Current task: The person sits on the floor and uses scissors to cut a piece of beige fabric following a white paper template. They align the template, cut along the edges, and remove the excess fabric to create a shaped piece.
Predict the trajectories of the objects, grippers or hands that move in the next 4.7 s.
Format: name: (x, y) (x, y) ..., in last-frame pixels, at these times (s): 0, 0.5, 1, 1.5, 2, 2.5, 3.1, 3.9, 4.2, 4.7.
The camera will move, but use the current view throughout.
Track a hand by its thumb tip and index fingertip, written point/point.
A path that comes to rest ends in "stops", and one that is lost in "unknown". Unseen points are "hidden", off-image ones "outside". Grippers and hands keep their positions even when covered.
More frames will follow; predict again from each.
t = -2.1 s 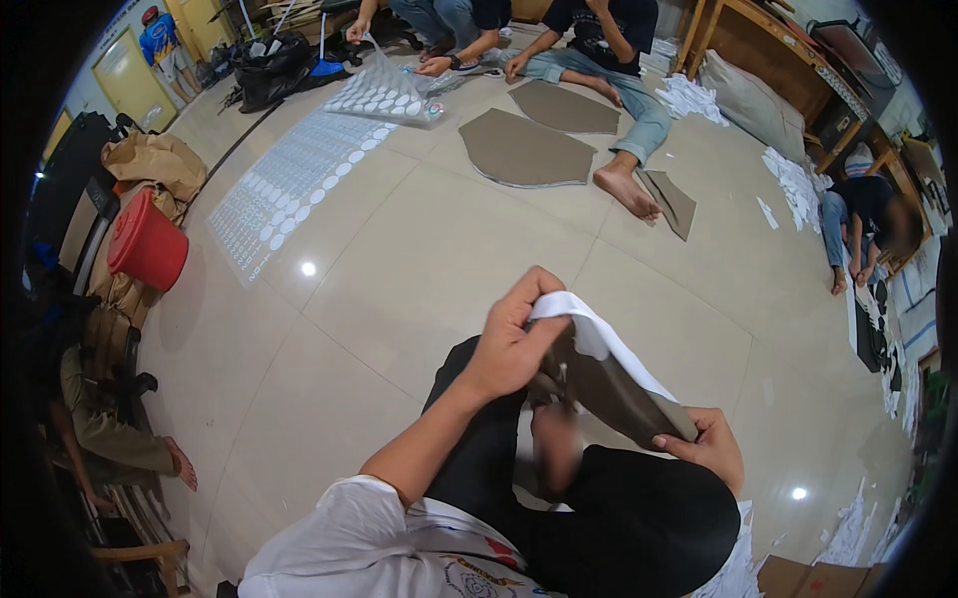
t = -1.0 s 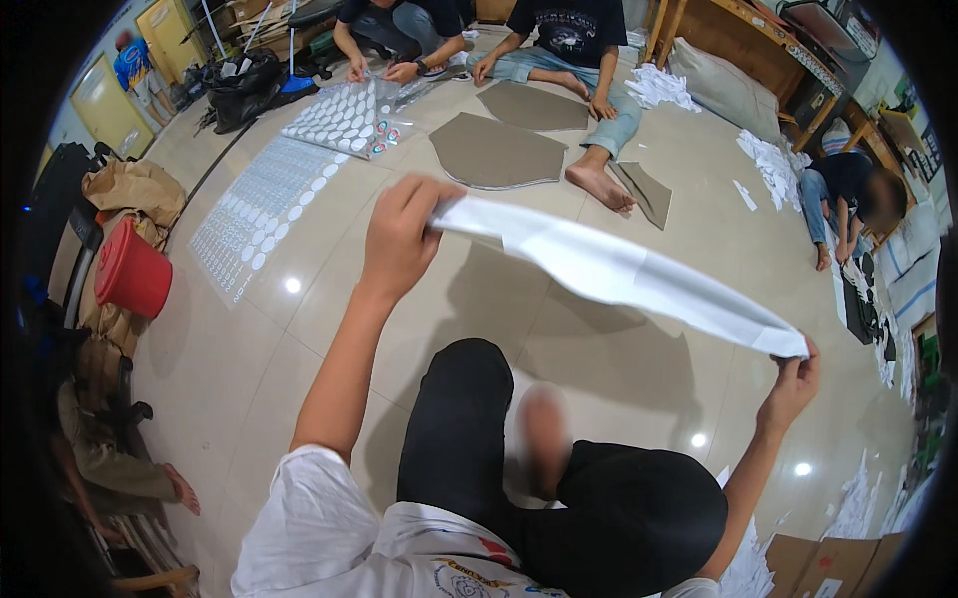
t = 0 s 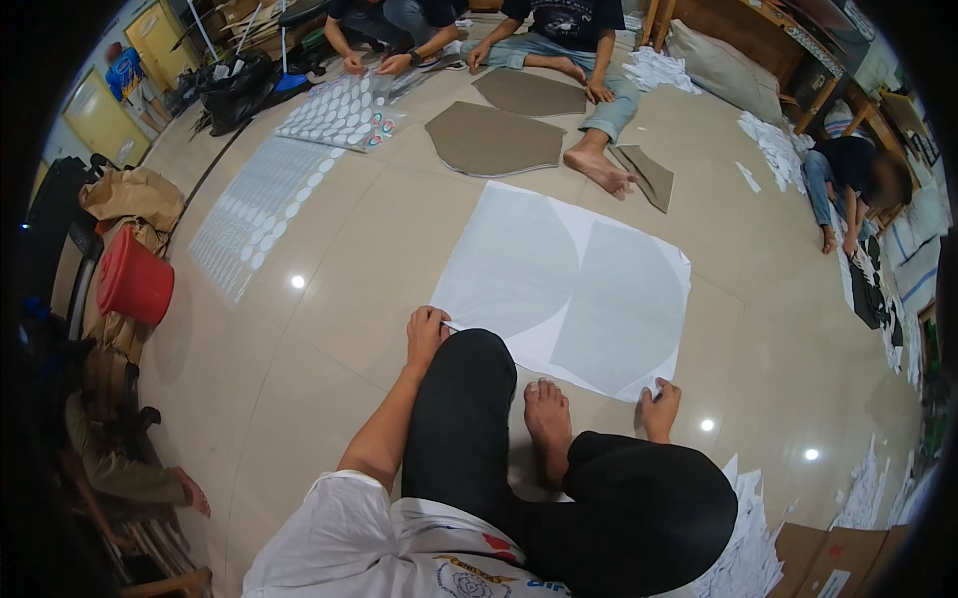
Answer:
beige and white printed fabric: (570, 292) (568, 295) (566, 296) (570, 296) (569, 293) (569, 292) (571, 303) (575, 329) (580, 334) (578, 326)
left hand: (444, 328)/(446, 317) (426, 332)/(423, 323) (424, 328)/(423, 322) (429, 312)/(425, 306) (427, 296)/(427, 289) (421, 287)/(420, 284) (420, 284)/(420, 279) (394, 301)/(397, 294) (399, 289)/(400, 280) (441, 251)/(441, 246)
right hand: (649, 388)/(660, 379) (651, 402)/(656, 397) (642, 410)/(649, 399) (657, 414)/(660, 395) (668, 407)/(671, 392) (687, 395)/(687, 383) (707, 390)/(706, 381) (695, 426)/(691, 420) (706, 427)/(701, 422) (698, 368)/(691, 372)

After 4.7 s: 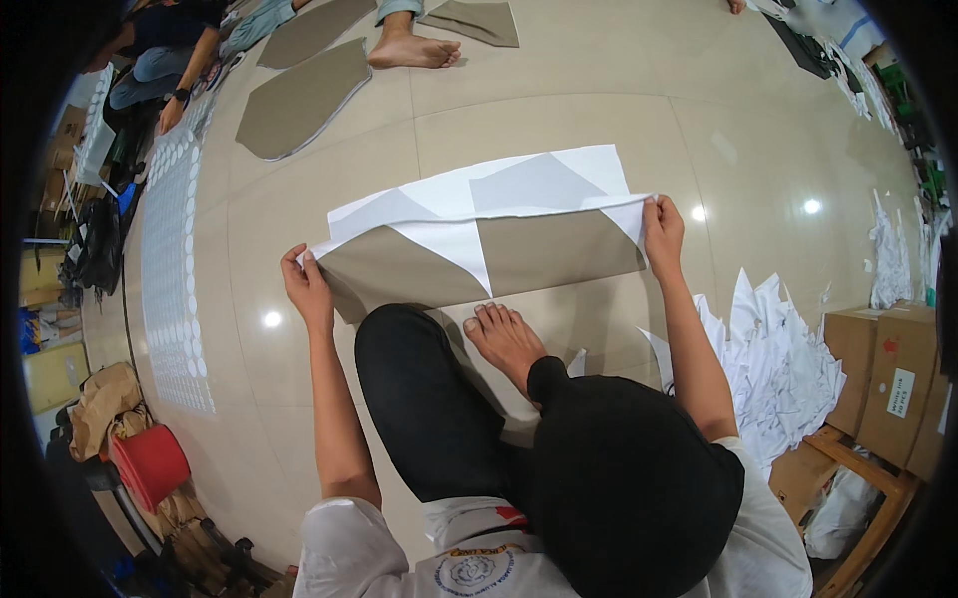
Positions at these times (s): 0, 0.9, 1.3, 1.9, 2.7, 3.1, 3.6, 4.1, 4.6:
left hand: (308, 253)/(306, 246) (321, 207)/(319, 203) (324, 206)/(320, 202) (328, 204)/(322, 198) (336, 200)/(325, 198) (348, 235)/(329, 240) (334, 252)/(321, 248) (337, 266)/(328, 259) (347, 269)/(337, 261)
right hand: (650, 199)/(645, 206) (621, 159)/(624, 167) (623, 162)/(626, 170) (627, 161)/(632, 167) (625, 159)/(631, 166) (618, 176)/(637, 174) (635, 204)/(647, 198) stops

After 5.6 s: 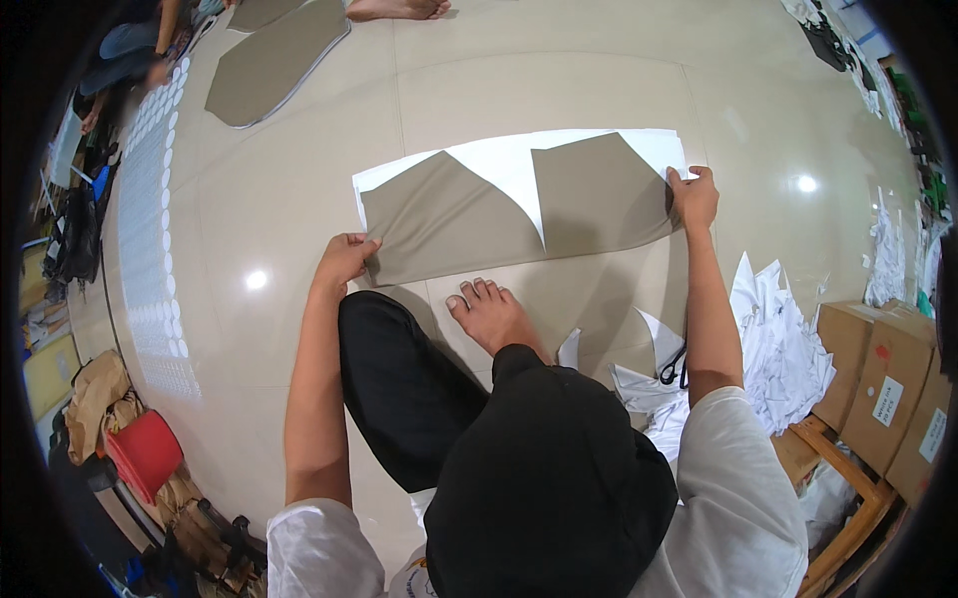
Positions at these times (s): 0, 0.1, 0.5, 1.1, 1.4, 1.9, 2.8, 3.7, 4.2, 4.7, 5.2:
beige and white printed fabric: (531, 197) (528, 198) (524, 202) (523, 203) (524, 203) (523, 203) (526, 202) (518, 201) stops
left hand: (379, 241)/(368, 245) (377, 240)/(367, 244) (371, 238)/(366, 247) (368, 213)/(365, 228) (365, 198)/(358, 208) (353, 199)/(349, 208) (354, 188)/(348, 197) (351, 220)/(351, 224) (349, 189)/(344, 195) (351, 194)/(348, 200) (348, 188)/(345, 193)
right hand: (669, 171)/(691, 171) (669, 171)/(688, 171) (672, 173)/(681, 179) (664, 173)/(684, 170) (665, 172)/(686, 170) (663, 172)/(683, 173) (667, 170)/(685, 169) (460, 180)/(460, 170) (455, 156)/(454, 140) (459, 149)/(458, 135) (461, 150)/(458, 139)

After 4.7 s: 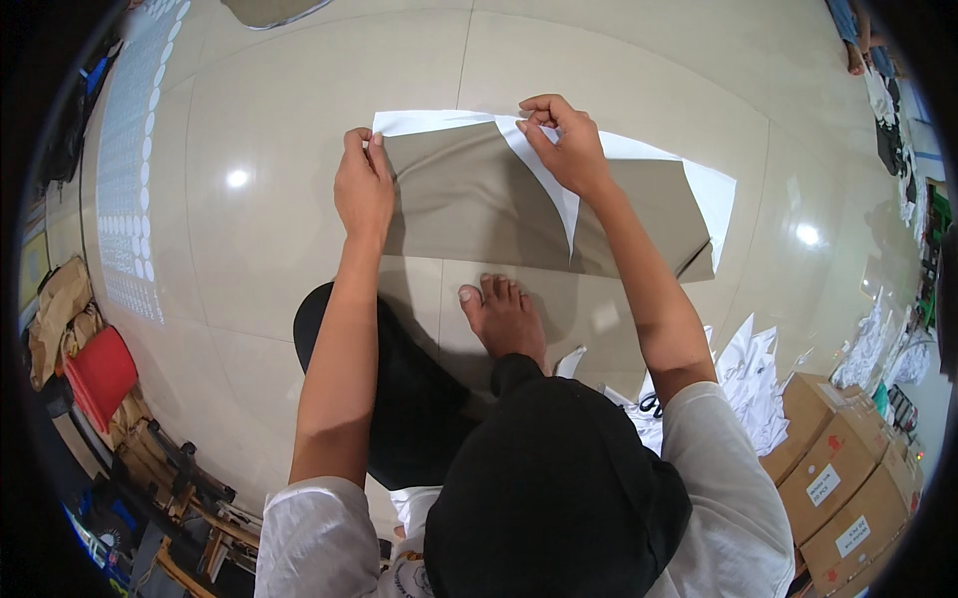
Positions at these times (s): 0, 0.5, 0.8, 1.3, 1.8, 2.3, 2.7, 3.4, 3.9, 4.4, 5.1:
black scissors: (651, 404) (651, 404) (651, 404) (651, 404) (651, 404) (651, 404) (651, 404) (651, 404) (684, 373) (675, 381) (710, 410)
left hand: (376, 136)/(370, 142) (375, 128)/(369, 131) (377, 127)/(370, 130) (377, 124)/(370, 127) (384, 150)/(356, 151) (387, 207)/(354, 188) (475, 195)/(449, 151) (459, 184)/(414, 150) (551, 196)/(534, 142) (589, 216)/(589, 164) (594, 202)/(591, 152)
right hand: (523, 123)/(527, 106) (522, 121)/(523, 108) (522, 121)/(524, 108) (523, 118)/(525, 108) (524, 115)/(526, 109) (526, 116)/(527, 109) (507, 185)/(507, 160) (523, 237)/(544, 195) (666, 378)/(677, 372) (649, 399)/(668, 393) (686, 404)/(683, 406)

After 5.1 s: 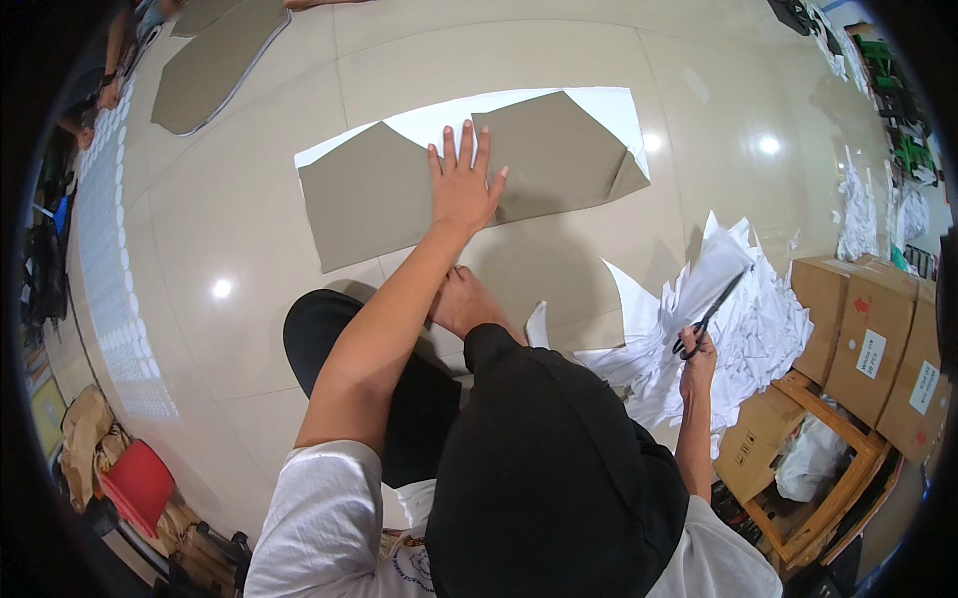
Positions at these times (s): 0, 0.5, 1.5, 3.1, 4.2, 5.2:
black scissors: (707, 318) (684, 318) (515, 281) (506, 265) (509, 263) (506, 247)
left hand: (501, 169)/(480, 128) (427, 142)/(401, 109) (364, 154)/(326, 137) unknown
right hand: (684, 327)/(683, 331) (660, 328)/(660, 333) (512, 307)/(517, 323) (502, 288)/(509, 305) (507, 296)/(515, 307) (505, 276)/(517, 289)

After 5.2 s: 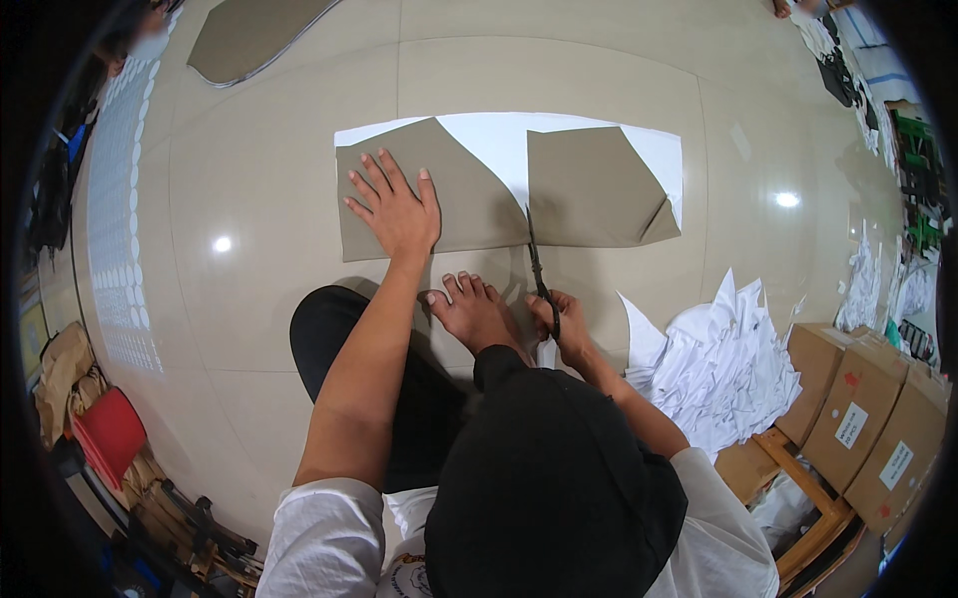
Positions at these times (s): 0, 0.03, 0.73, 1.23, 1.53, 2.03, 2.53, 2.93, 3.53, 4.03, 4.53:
black scissors: (537, 272) (537, 272) (538, 267) (540, 267) (543, 268) (540, 244) (540, 244) (543, 244) (540, 230) stops
right hand: (528, 298)/(536, 312) (529, 298)/(536, 312) (530, 296)/(539, 307) (536, 299)/(547, 310) (538, 299)/(548, 310) (539, 278)/(549, 291) (541, 279)/(553, 291) (546, 281)/(560, 291) (543, 263)/(560, 275) (544, 262)/(560, 271) (546, 257)/(568, 268)

